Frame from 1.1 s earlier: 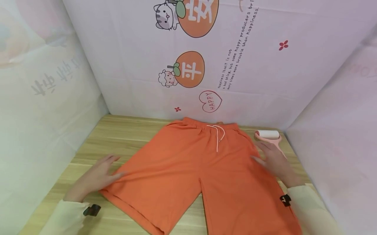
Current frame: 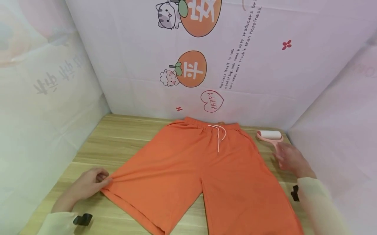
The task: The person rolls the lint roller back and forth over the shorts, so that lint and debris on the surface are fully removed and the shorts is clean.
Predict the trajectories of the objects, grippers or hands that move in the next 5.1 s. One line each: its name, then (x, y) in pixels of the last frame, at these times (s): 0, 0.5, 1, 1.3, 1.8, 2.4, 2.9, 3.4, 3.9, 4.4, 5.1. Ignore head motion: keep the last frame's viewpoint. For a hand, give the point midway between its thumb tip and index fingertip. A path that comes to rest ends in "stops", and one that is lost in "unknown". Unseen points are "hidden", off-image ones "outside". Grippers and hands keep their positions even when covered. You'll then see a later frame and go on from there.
pink lint roller: (274, 143) (274, 143) (274, 143) (274, 142) (275, 142) (279, 142) (281, 144) (280, 139) (259, 133) (224, 135) (175, 148)
right hand: (280, 151) (279, 151) (281, 151) (281, 149) (283, 149) (286, 146) (292, 146) (291, 142) (271, 135) (235, 135) (185, 144)

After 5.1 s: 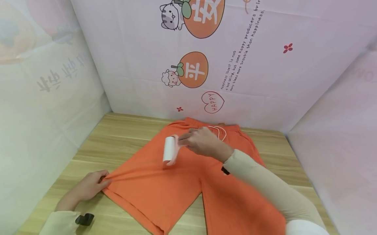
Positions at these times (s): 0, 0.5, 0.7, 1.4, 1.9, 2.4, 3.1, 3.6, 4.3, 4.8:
pink lint roller: (176, 148) (142, 167) (135, 171) (134, 173) (150, 168) (171, 161) (207, 158) (230, 159) (267, 159) (264, 157)
right hand: (186, 144) (152, 160) (146, 164) (145, 167) (161, 163) (181, 157) (219, 155) (242, 158) (280, 159) (276, 154)

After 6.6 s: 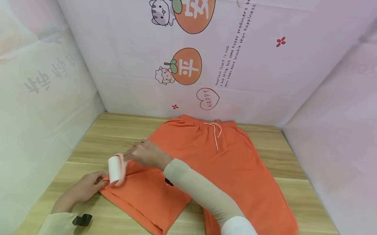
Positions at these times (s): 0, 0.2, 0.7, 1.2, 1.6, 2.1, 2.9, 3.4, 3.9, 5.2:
pink lint roller: (122, 166) (126, 161) (151, 149) (174, 144) (193, 143) (218, 143) (255, 146) (263, 141) (212, 135) (136, 151)
right hand: (132, 158) (138, 156) (162, 146) (185, 141) (204, 140) (229, 140) (266, 146) (277, 140) (222, 131) (146, 144)

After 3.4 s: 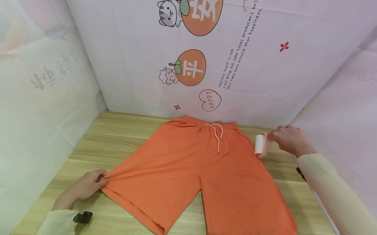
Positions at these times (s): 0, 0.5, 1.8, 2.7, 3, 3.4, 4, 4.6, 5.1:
pink lint roller: (265, 143) (215, 136) (139, 150) (174, 135) (190, 134) (205, 135) (226, 136) (234, 136) (249, 139)
right hand: (278, 142) (224, 132) (149, 144) (185, 132) (200, 130) (215, 133) (237, 134) (245, 135) (261, 140)

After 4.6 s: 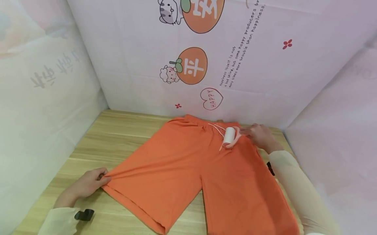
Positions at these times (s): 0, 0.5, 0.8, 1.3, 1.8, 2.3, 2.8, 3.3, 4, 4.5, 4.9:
pink lint roller: (236, 136) (251, 139) (259, 142) (246, 135) (202, 128) (168, 131) (158, 136) (177, 129) (202, 128) (221, 128) (241, 132)
right hand: (247, 135) (263, 140) (271, 142) (257, 133) (212, 122) (177, 126) (169, 130) (186, 124) (212, 126) (232, 126) (252, 133)

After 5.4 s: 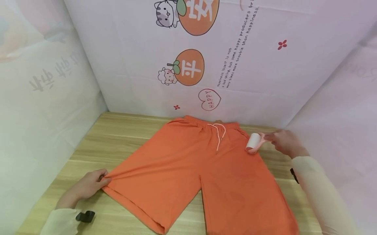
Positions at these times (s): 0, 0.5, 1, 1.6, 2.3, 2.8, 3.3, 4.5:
pink lint roller: (259, 140) (246, 127) (194, 120) (195, 121) (221, 122) (236, 126) hidden (183, 175)
right hand: (272, 142) (258, 126) (205, 118) (205, 121) (231, 122) (247, 128) unknown

